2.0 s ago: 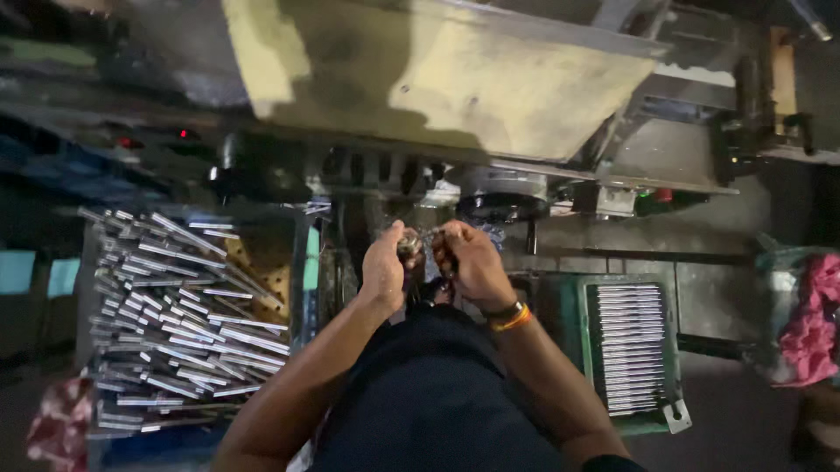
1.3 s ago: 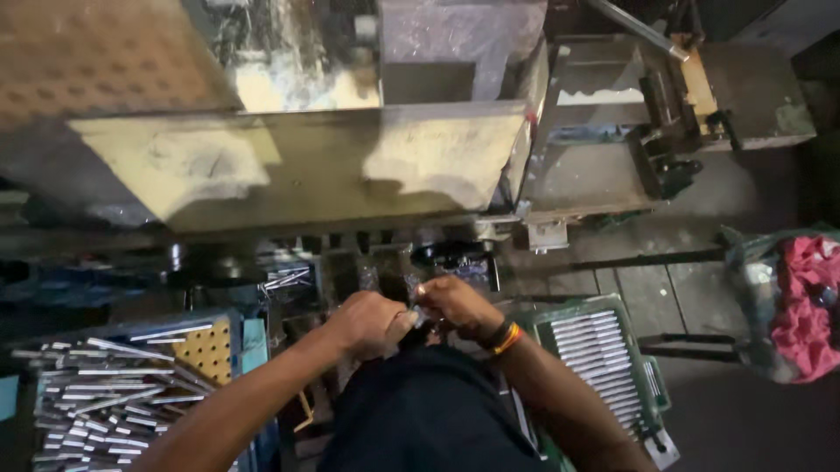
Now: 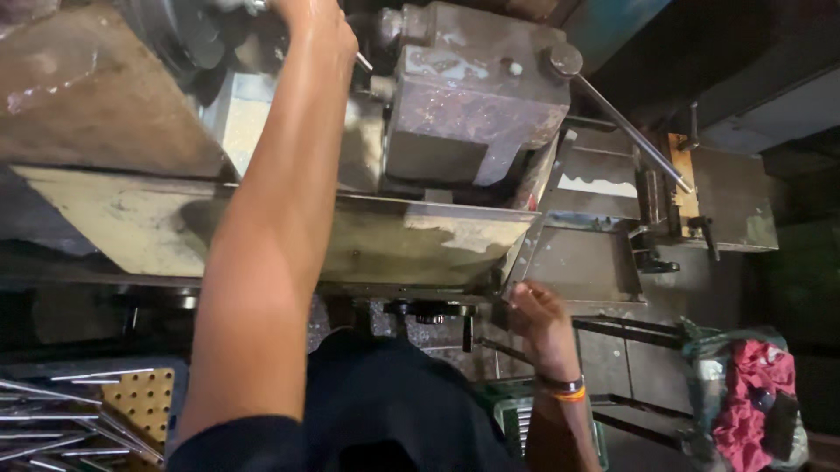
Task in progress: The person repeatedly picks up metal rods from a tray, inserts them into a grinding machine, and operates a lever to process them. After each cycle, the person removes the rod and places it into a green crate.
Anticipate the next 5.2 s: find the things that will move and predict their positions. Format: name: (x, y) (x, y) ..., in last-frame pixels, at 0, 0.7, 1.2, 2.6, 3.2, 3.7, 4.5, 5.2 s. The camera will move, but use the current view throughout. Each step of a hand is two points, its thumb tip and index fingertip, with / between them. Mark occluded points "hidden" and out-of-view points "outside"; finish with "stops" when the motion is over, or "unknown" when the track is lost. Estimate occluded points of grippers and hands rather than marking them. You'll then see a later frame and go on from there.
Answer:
steel rod: (349, 47) (331, 41) (312, 23) hidden hidden hidden hidden hidden
steel rod: hidden (306, 22) (299, 40) (306, 7) (392, 62) (473, 253) outside outside
small metal clamp collar: hidden (260, 12) (255, 40) hidden (395, 33) hidden hidden hidden
steel machine lever: (630, 131) (608, 120) (621, 120) (625, 139) (625, 139) hidden hidden hidden
left hand: outside outside/(309, 8) (277, 12)/(279, 12) outside (416, 71)/(410, 65) (610, 307)/(609, 294) (613, 440)/(583, 456) (613, 440)/(585, 454)
right hand: (520, 289)/(517, 305) (639, 181)/(659, 170) (642, 172)/(669, 167) (503, 354)/(509, 346) (530, 357)/(528, 340) outside outside outside

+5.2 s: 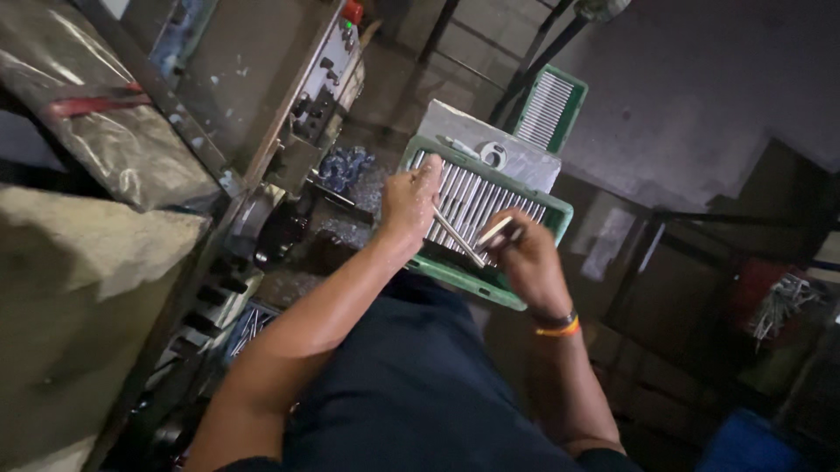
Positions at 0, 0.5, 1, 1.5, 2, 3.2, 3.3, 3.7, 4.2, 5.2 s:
steel rod: (453, 233) (447, 235) (455, 216) (460, 211) (465, 207) hidden hidden hidden hidden hidden
steel rod: hidden hidden hidden hidden hidden hidden hidden hidden outside (249, 425)
small metal clamp collar: hidden hidden (469, 212) (460, 190) (451, 166) outside outside outside outside (239, 450)
flat metal snap gauge: (495, 231) (579, 211) (560, 212) stops
left hand: (439, 159)/(436, 198) (438, 165)/(434, 198) (481, 206)/(460, 217) (473, 182)/(445, 205) (450, 133)/(456, 160) outside outside outside outside (220, 460)/(240, 453)
right hand: (484, 235)/(482, 230) (578, 214)/(592, 207) (510, 215)/(498, 215) (477, 206)/(461, 221) (478, 203)/(480, 209) (218, 427)/(214, 421) outside outside outside (225, 408)/(242, 411)

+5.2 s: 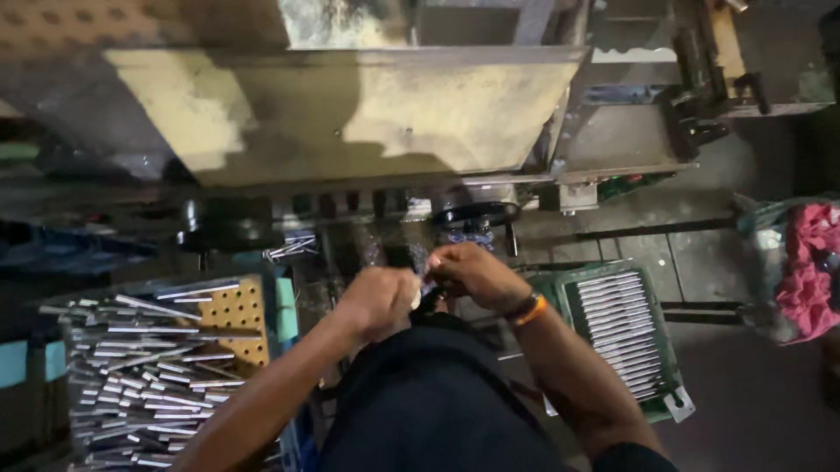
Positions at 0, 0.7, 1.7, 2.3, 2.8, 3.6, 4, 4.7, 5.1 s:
steel rod: hidden hidden outside outside outside outside outside (613, 188) (659, 298)
steel rod: (423, 290) hidden outside outside outside outside outside hidden hidden
small metal clamp collar: hidden hidden outside outside outside outside outside (734, 72) (666, 261)
small metal clamp collar: (416, 295) hidden hidden hidden outside outside outside hidden hidden
left hand: (418, 285)/(407, 298) (320, 210)/(320, 220) outside outside outside outside outside (732, 103)/(718, 99) (690, 269)/(674, 277)
right hand: (432, 263)/(433, 277) (549, 225)/(549, 248) (586, 139)/(579, 129) (680, 9)/outside (689, 3)/outside (587, 219)/(595, 208) (564, 237)/(570, 221) (709, 404)/(716, 406) (683, 396)/(687, 399)

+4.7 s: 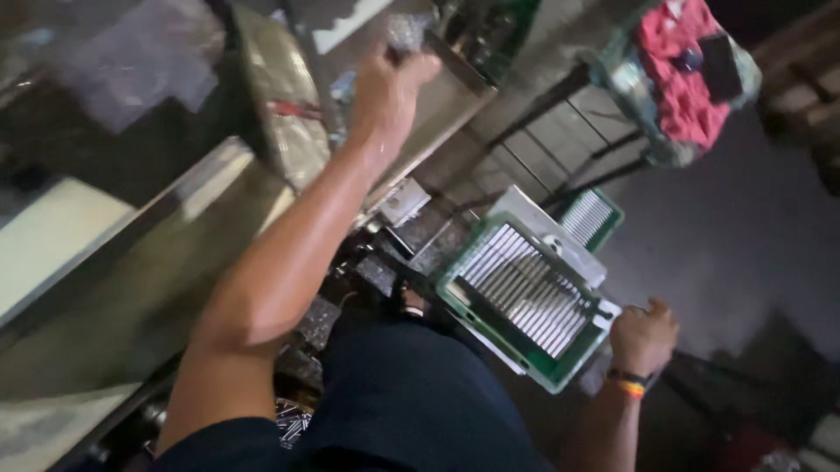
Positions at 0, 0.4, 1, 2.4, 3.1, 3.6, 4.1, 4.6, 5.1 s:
steel rod: (386, 224) (515, 267) (531, 289) (510, 290) (517, 279) (522, 270) (532, 313) hidden hidden
small metal clamp collar: (406, 35) (503, 225) hidden hidden hidden (522, 248) (342, 264) (219, 442) outside
flat metal snap gauge: (605, 313) (613, 305) (558, 278) (620, 312) (611, 311) stops
left hand: (430, 68)/(415, 71) (526, 220)/(519, 234) (542, 219)/(528, 253) (520, 233)/(509, 257) (570, 279)/(541, 284) (515, 209)/(516, 234) (327, 237)/(341, 260) (187, 443)/(210, 446) outside
right hand: (627, 303)/(635, 298) (606, 304)/(611, 302) (547, 280)/(552, 277) (619, 314)/(632, 314) (559, 285)/(544, 292) (528, 281)/(530, 285) (519, 311)/(543, 294) (419, 273)/(417, 259) outside

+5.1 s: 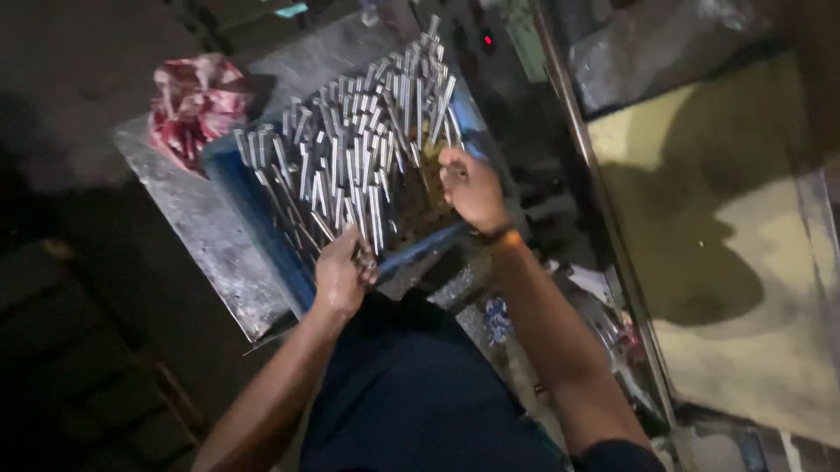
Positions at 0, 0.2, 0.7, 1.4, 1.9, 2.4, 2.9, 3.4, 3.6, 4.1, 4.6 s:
steel rod: hidden hidden hidden hidden hidden hidden hidden hidden outside (799, 136) (799, 133)
steel rod: hidden hidden (417, 130) (452, 231) (585, 321) (631, 403) (737, 317) outside outside (836, 173) outside
small metal clamp collar: (361, 260) (328, 276) (354, 262) (432, 222) (549, 305) (615, 393) outside hidden hidden hidden (812, 95)
small metal clamp collar: hidden hidden hidden hidden hidden hidden hidden hidden outside (803, 95) (789, 95)
left hand: (348, 225)/(363, 249) (310, 242)/(326, 264) (340, 225)/(352, 249) (432, 209)/(445, 212) (558, 283)/(556, 304) (625, 393)/(604, 386) outside/(693, 465) unknown
right hand: (448, 174)/(449, 165) (422, 132)/(442, 127) (412, 127)/(434, 131) (478, 260)/(465, 251) (606, 341)/(591, 330) (639, 399)/(619, 406) outside outside outside outside outside

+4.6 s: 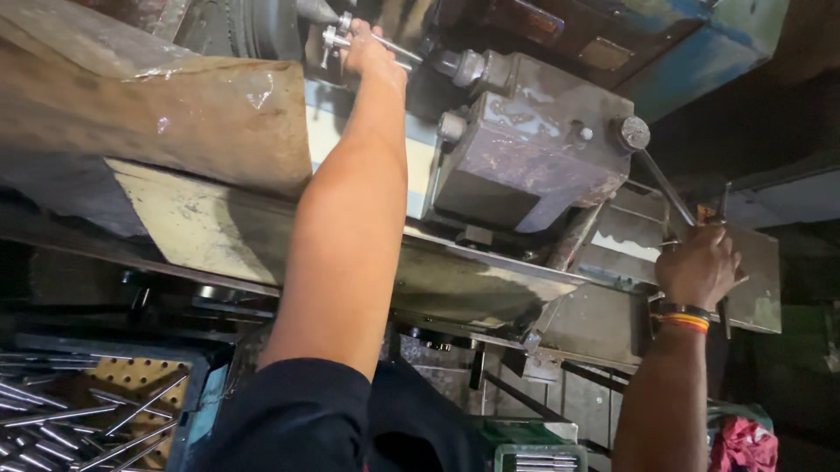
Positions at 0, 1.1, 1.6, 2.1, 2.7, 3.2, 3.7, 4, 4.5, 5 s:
steel rod: (371, 55) (310, 19) hidden hidden hidden outside outside hidden hidden hidden
small metal clamp collar: (345, 24) hidden (435, 77) hidden hidden hidden hidden hidden hidden hidden
small metal clamp collar: (329, 41) (293, 10) (648, 311) outside outside outside (449, 428) (339, 361) (176, 468) outside
steel machine lever: (667, 189) (679, 211) (679, 211) hidden hidden hidden hidden hidden hidden hidden
left hand: (356, 19)/(358, 24) outside (679, 345)/(649, 329) outside outside outside (545, 401)/(541, 397) (344, 332)/(340, 347) (154, 454)/(176, 439) outside
right hand: (687, 244)/(706, 238) (531, 411)/(537, 390) (538, 401)/(532, 381) outside outside outside outside outside (327, 387)/(328, 372) (138, 430)/(133, 419)

